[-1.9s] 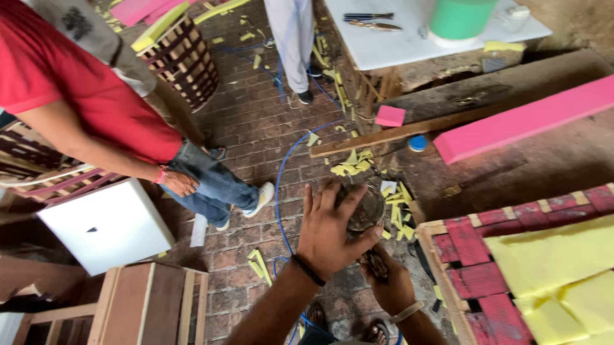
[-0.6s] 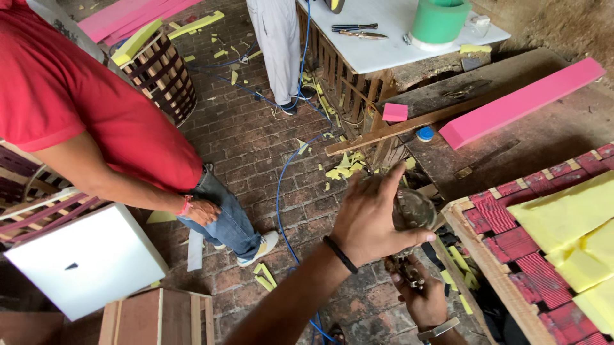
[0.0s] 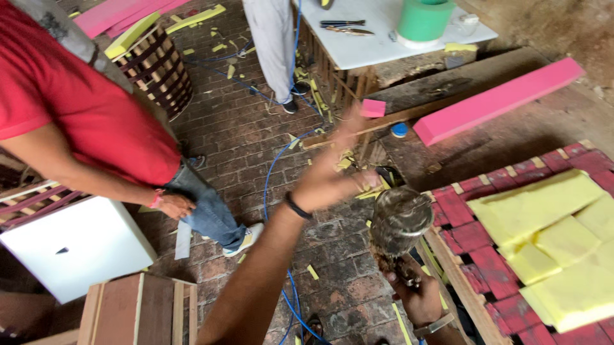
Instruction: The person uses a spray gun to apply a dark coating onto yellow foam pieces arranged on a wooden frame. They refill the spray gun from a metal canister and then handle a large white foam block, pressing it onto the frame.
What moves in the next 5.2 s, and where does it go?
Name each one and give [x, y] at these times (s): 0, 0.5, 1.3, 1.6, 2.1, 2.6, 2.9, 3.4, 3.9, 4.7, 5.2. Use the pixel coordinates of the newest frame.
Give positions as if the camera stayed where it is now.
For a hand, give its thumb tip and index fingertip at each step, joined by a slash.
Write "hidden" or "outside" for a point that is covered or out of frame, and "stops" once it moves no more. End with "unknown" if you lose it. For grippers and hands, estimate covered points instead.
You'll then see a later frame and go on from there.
metal spray gun with cup: [398, 233] [533, 215] outside outside outside outside outside outside outside outside outside
blue air hose: [291, 283] [324, 302] [376, 302] [382, 303] [388, 306] [397, 316] [408, 327] [424, 321] [417, 326] [425, 282] [446, 314]
left hand: [385, 179]/[373, 103] outside/[389, 332] [377, 297]/[361, 291] [382, 299]/[367, 291] [393, 302]/[380, 293] [403, 310]/[391, 299] [416, 322]/[405, 309] [433, 319]/[420, 309] [431, 320]/[423, 310] [430, 280]/[425, 272] [451, 310]/[449, 301]
right hand: [389, 272]/[397, 253] [488, 244]/[504, 233] [574, 282]/[573, 282] [586, 294]/[600, 288] [579, 313]/[577, 312] [594, 343]/outside outside outside outside outside outside

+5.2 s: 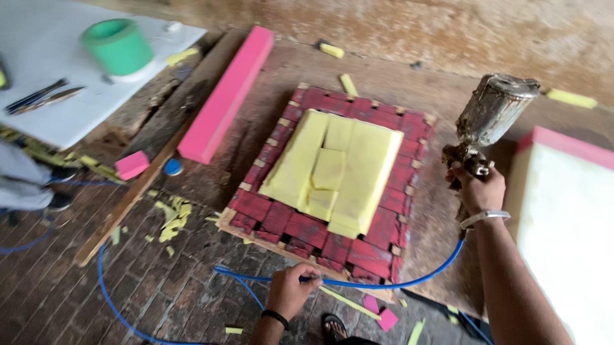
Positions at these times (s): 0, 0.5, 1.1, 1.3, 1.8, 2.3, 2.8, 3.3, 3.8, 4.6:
metal spray gun with cup: [485, 129] outside outside outside outside outside outside outside outside outside
blue air hose: [324, 282] [341, 309] [380, 336] [396, 343] [398, 341] [424, 342] [419, 338] outside [412, 337] [384, 313]
left hand: [319, 282]/[315, 275] [351, 322]/[350, 309] outside outside outside outside outside outside outside outside
right hand: [454, 164]/[457, 161] [604, 327]/[609, 320] outside outside outside outside outside outside outside outside

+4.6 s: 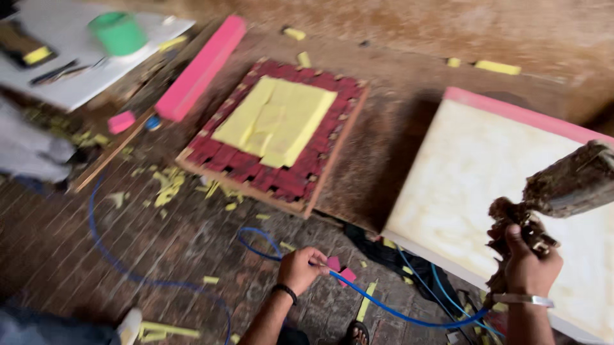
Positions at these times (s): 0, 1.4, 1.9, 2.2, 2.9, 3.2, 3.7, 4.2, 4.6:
metal spray gun with cup: [556, 196] [152, 57] [125, 36] [145, 46] [134, 75] stops
blue air hose: [330, 272] [84, 203] [42, 158] [75, 163] [166, 257] stops
left hand: [327, 271]/[321, 261] [75, 205]/[71, 201] [36, 159]/[34, 158] [69, 161]/[66, 161] [89, 136]/[93, 138] [68, 77]/[83, 84] [85, 61]/[99, 64] [91, 98]/[104, 110] [108, 152]/[116, 155]
right hand: [512, 228]/[522, 218] [151, 93]/[159, 87] [116, 60]/[131, 59] [136, 67]/[151, 65] [112, 80]/[125, 66] [67, 47]/[85, 40] [68, 46]/[92, 49] [58, 94]/[86, 83] [86, 134]/[107, 125]

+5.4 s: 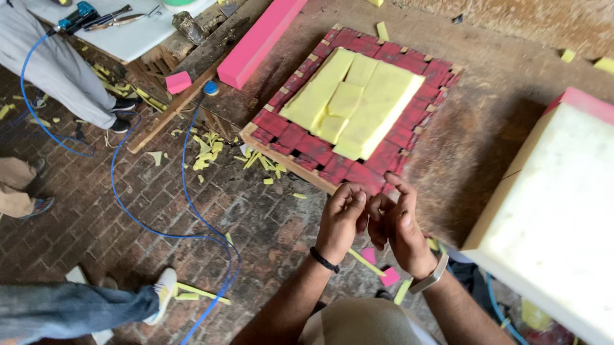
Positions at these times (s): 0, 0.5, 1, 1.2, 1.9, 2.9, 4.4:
left hand: [361, 190]/[367, 200] [390, 205]/[399, 228] [384, 194]/[388, 203] [380, 192]/[389, 202] [381, 196]/[386, 202] [385, 199]/[396, 215] [403, 196]/[407, 198]
right hand: [412, 220]/[387, 176] [438, 267]/[409, 200] [404, 239]/[399, 177] [393, 243]/[390, 180] [387, 245]/[390, 185] [418, 210]/[407, 181] [414, 203]/[387, 266]

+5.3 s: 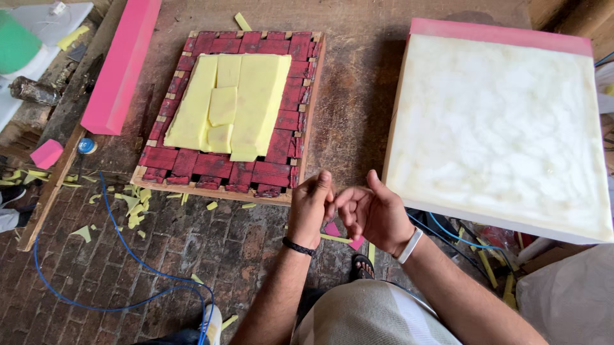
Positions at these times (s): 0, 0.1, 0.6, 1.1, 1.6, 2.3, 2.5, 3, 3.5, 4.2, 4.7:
large white foam block with pink edge: [499, 125] [499, 125] [499, 125] [499, 125] [499, 125] [499, 125] [499, 125] [486, 125] [496, 72] [368, 41] [365, 48]
left hand: [324, 173]/[328, 198] [321, 170]/[334, 188] [379, 212]/[365, 163] [319, 220]/[329, 175] [297, 245]/[312, 194] [490, 259]/[488, 224] [495, 234]/[496, 222] [530, 238]/[525, 234] outside [430, 115]/[427, 91] [288, 194]/[278, 181]
right hand: [374, 171]/[342, 204] [373, 171]/[346, 184] [378, 154]/[351, 168] [345, 167]/[325, 183] [335, 201]/[311, 187] [509, 201]/[470, 223] [582, 224]/[552, 215] outside/[577, 216] [591, 128]/[568, 129] [425, 97]/[407, 106] [446, 79]/[429, 89]

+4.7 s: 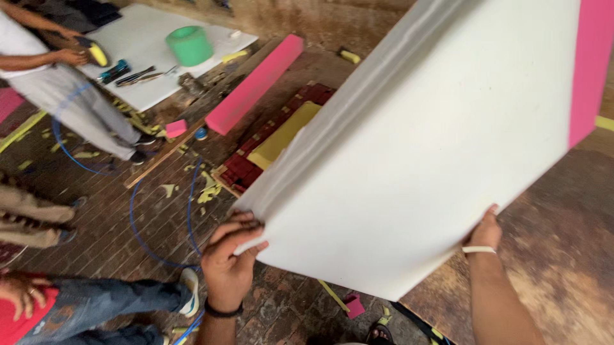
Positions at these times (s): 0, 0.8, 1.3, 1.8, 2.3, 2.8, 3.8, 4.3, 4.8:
large white foam block with pink edge: [422, 144] [354, 133] [342, 143] [348, 147] [345, 150] [334, 148] [319, 139] [323, 124] [327, 111]
left hand: [267, 242]/[260, 229] [222, 140]/[224, 138] [229, 143]/[232, 141] [236, 148]/[238, 147] [225, 148]/[226, 134] [267, 151]/[258, 128] [307, 185]/[303, 154] [280, 176]/[280, 157] [227, 140]/[218, 125]

